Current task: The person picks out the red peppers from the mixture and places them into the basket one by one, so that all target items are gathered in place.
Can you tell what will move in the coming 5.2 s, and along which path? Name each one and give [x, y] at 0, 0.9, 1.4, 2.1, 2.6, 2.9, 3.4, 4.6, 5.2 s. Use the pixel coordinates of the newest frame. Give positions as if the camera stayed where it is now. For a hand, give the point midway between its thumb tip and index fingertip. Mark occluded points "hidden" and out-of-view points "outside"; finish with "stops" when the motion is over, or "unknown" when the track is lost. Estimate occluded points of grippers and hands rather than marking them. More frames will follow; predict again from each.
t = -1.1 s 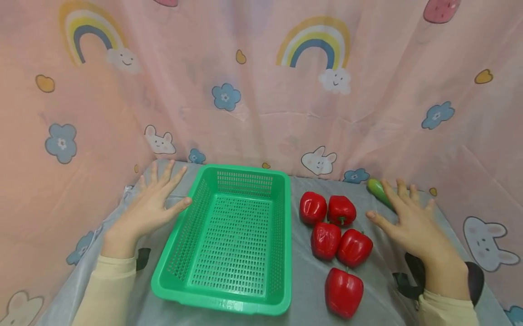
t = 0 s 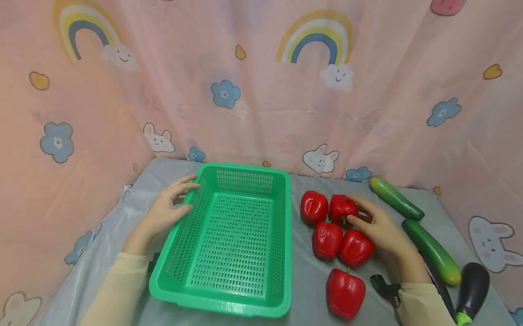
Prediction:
red bell pepper: [343, 209] [344, 210] [347, 206] [349, 199] [344, 197] [339, 195] [322, 189] [287, 180] [272, 176]
right hand: [355, 206] [356, 209] [361, 203] [365, 198] [361, 198] [353, 197] [335, 191] [304, 184] [288, 179]

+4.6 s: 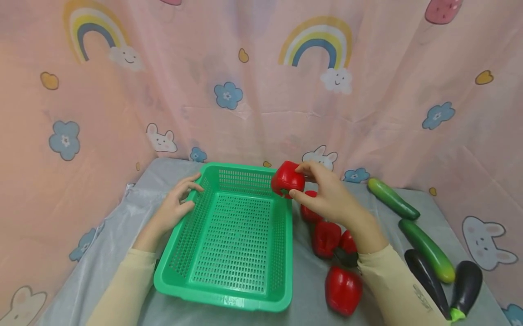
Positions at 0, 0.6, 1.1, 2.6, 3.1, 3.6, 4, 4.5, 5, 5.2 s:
red bell pepper: [288, 179] [273, 175] [261, 175] [229, 168] [226, 177] [227, 185] [225, 190] [223, 193] stops
right hand: [304, 183] [289, 179] [275, 178] [246, 170] [241, 176] [242, 184] [239, 191] [236, 195] stops

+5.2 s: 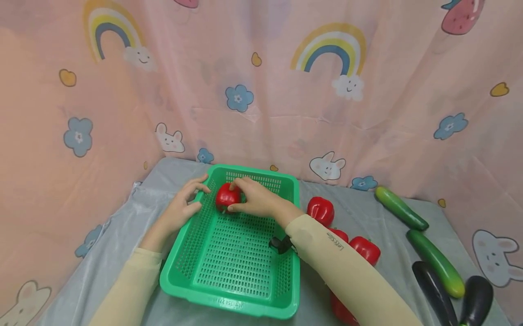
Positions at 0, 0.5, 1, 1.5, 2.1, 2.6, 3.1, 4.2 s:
right hand: [241, 200] [240, 198] [240, 194] [240, 180] [239, 178] [251, 188] [290, 212] [376, 285]

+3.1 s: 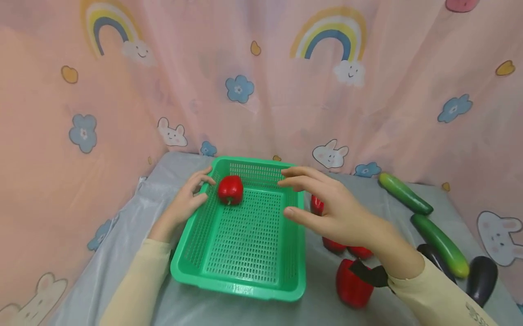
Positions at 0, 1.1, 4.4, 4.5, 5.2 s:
red bell pepper: hidden outside hidden [383, 313] [346, 285]
right hand: [293, 200] [380, 270] unknown

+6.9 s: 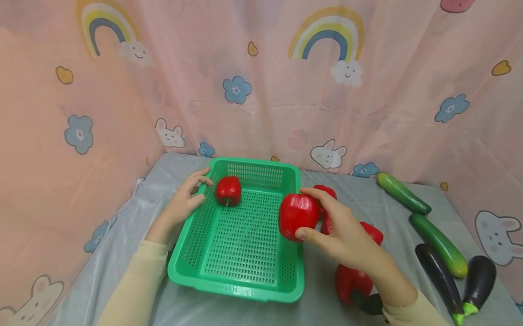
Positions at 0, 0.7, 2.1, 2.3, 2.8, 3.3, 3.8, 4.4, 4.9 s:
red bell pepper: [299, 217] [286, 196] [257, 171] [260, 168] [252, 162] [250, 167] [252, 173] [249, 178] [251, 180]
right hand: [308, 211] [297, 191] [266, 167] [267, 164] [261, 159] [258, 163] [261, 169] [258, 173] [260, 174]

